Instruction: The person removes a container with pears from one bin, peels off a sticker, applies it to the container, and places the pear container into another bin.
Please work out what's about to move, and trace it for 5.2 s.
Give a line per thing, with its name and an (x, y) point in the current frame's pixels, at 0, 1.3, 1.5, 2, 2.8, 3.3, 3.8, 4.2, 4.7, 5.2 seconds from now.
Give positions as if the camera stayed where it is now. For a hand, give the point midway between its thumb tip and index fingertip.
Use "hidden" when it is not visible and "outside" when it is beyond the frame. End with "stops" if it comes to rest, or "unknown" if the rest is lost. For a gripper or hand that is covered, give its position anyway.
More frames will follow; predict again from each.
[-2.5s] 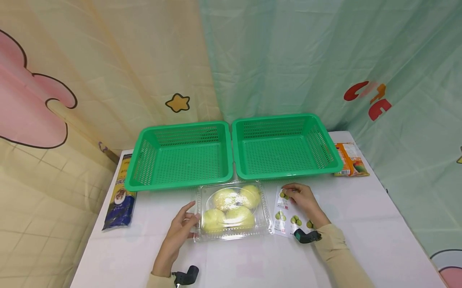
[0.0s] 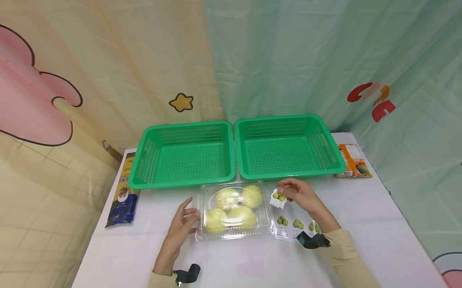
white pear label sticker: (278, 199) (251, 201) (246, 201) (234, 206) (234, 204) stops
left hand: (193, 208) (195, 207) (194, 205) (206, 208) (230, 214) (233, 215) (235, 217) (235, 217) (237, 219) (238, 221)
right hand: (278, 189) (246, 189) (240, 191) (230, 195) stops

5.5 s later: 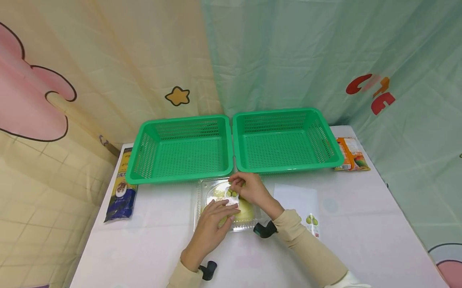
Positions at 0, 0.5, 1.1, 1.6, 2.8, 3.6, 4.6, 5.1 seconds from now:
left hand: (236, 215) (236, 216) (237, 214) (231, 208) (226, 197) stops
right hand: (228, 186) (228, 186) (228, 186) (230, 186) (232, 186) (230, 198) stops

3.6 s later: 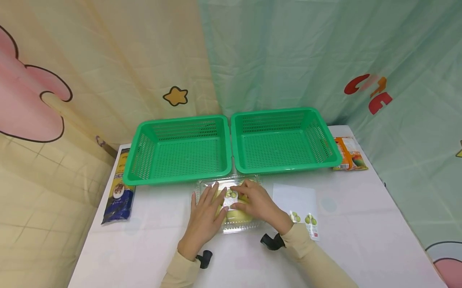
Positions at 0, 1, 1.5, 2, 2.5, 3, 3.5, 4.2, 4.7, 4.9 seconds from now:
left hand: (225, 200) (224, 200) (224, 200) (224, 200) (199, 192) (187, 198) (191, 200) (191, 203) stops
right hand: (229, 199) (228, 198) (227, 199) (227, 200) (235, 196) (264, 183) (264, 188) stops

